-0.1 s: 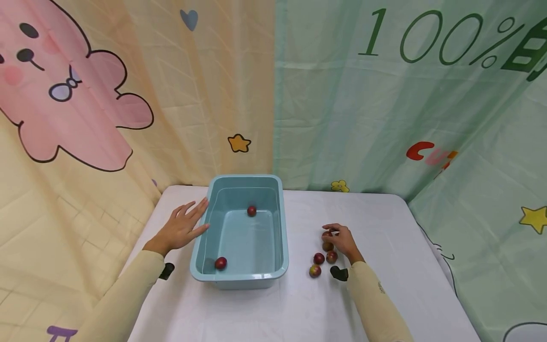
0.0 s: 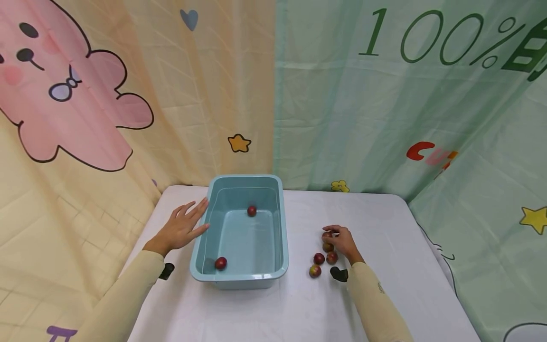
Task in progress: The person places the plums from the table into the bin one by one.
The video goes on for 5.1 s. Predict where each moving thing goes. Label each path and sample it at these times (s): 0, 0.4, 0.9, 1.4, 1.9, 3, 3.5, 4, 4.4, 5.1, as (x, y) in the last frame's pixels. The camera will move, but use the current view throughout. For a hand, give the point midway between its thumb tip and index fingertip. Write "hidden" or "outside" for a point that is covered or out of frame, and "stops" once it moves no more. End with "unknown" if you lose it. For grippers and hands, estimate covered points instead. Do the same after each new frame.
red plum: (327, 237) (326, 237) (326, 237) (326, 235) (323, 233) (309, 221) (301, 216) (290, 211) (282, 208) (266, 210)
right hand: (322, 235) (322, 237) (323, 238) (322, 235) (319, 232) (305, 220) (295, 215) (284, 210) (276, 208) (261, 212)

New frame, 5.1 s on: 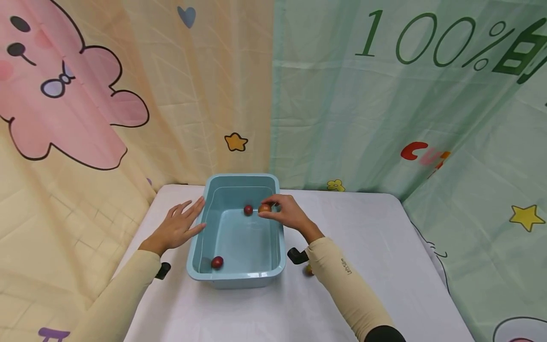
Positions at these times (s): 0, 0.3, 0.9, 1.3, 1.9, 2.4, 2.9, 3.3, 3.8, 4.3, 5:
red plum: (265, 208) (257, 253) stops
right hand: (259, 211) (259, 211) (269, 209) (279, 210) (294, 215) (302, 220) (309, 225) (314, 230) (320, 235) (325, 241) (327, 248)

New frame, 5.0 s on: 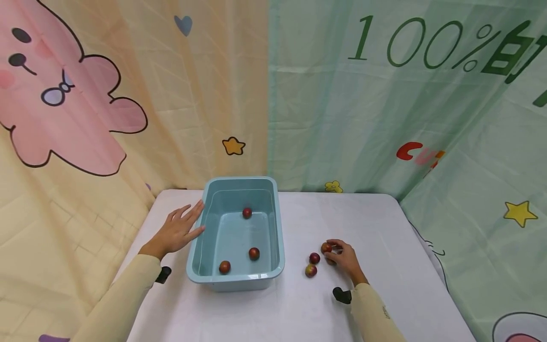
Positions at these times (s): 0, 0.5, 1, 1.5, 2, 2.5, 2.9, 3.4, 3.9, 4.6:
red-yellow plum: (327, 248) (326, 248) (325, 246) (324, 244) (320, 238) (310, 230) (303, 225) (297, 220) (290, 214) (274, 205)
right hand: (325, 249) (324, 249) (324, 248) (322, 246) (316, 238) (308, 231) (300, 226) (293, 220) (286, 214) (271, 206)

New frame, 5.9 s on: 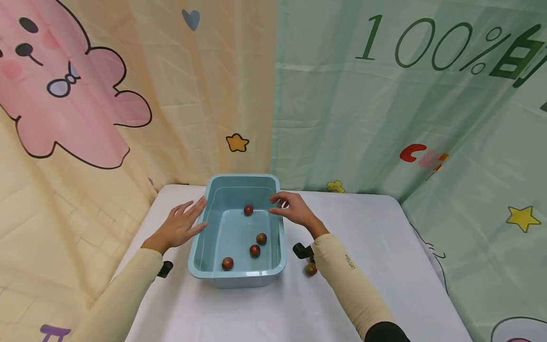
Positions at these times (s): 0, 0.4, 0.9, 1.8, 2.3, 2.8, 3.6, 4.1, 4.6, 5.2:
dark red plum: (315, 257) (315, 257) (315, 257) (315, 257) (315, 257) (315, 257) (315, 256) (315, 256) (313, 253) (309, 248)
right hand: (267, 207) (275, 206) (284, 213) (303, 229) (310, 240) (310, 251) (311, 258) (311, 258) (308, 255) (303, 248)

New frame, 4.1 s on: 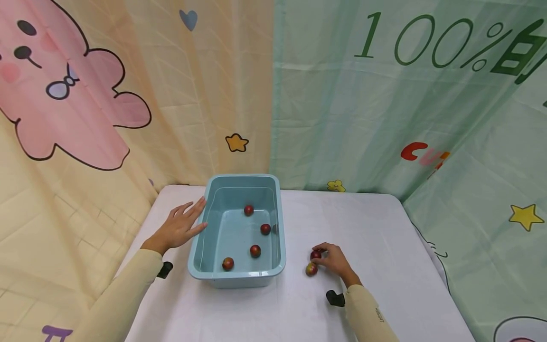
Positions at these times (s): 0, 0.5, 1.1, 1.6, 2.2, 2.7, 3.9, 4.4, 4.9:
dark red plum: (315, 256) (313, 253) (309, 247) (301, 239) (297, 226) (288, 215) (267, 247) stops
right hand: (311, 258) (308, 255) (304, 247) (296, 240) (291, 227) (282, 216) (263, 213) (271, 212) (285, 212)

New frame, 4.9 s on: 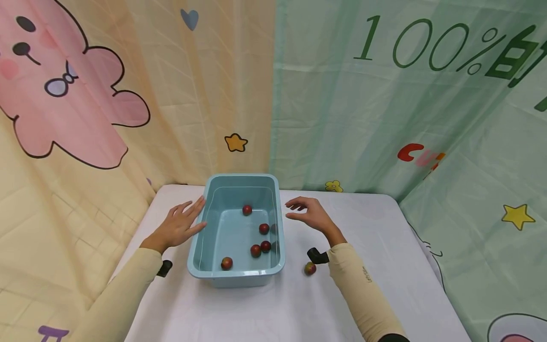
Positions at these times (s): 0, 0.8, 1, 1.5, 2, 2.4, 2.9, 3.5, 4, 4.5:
red plum: (332, 255) (332, 255) (332, 255) (332, 255) (332, 255) (332, 255) (333, 254) (330, 253) (327, 251) (321, 248)
right hand: (284, 211) (304, 222) (309, 225) (318, 233) (326, 240) (330, 247) (332, 256) (328, 256) (324, 253) (318, 250)

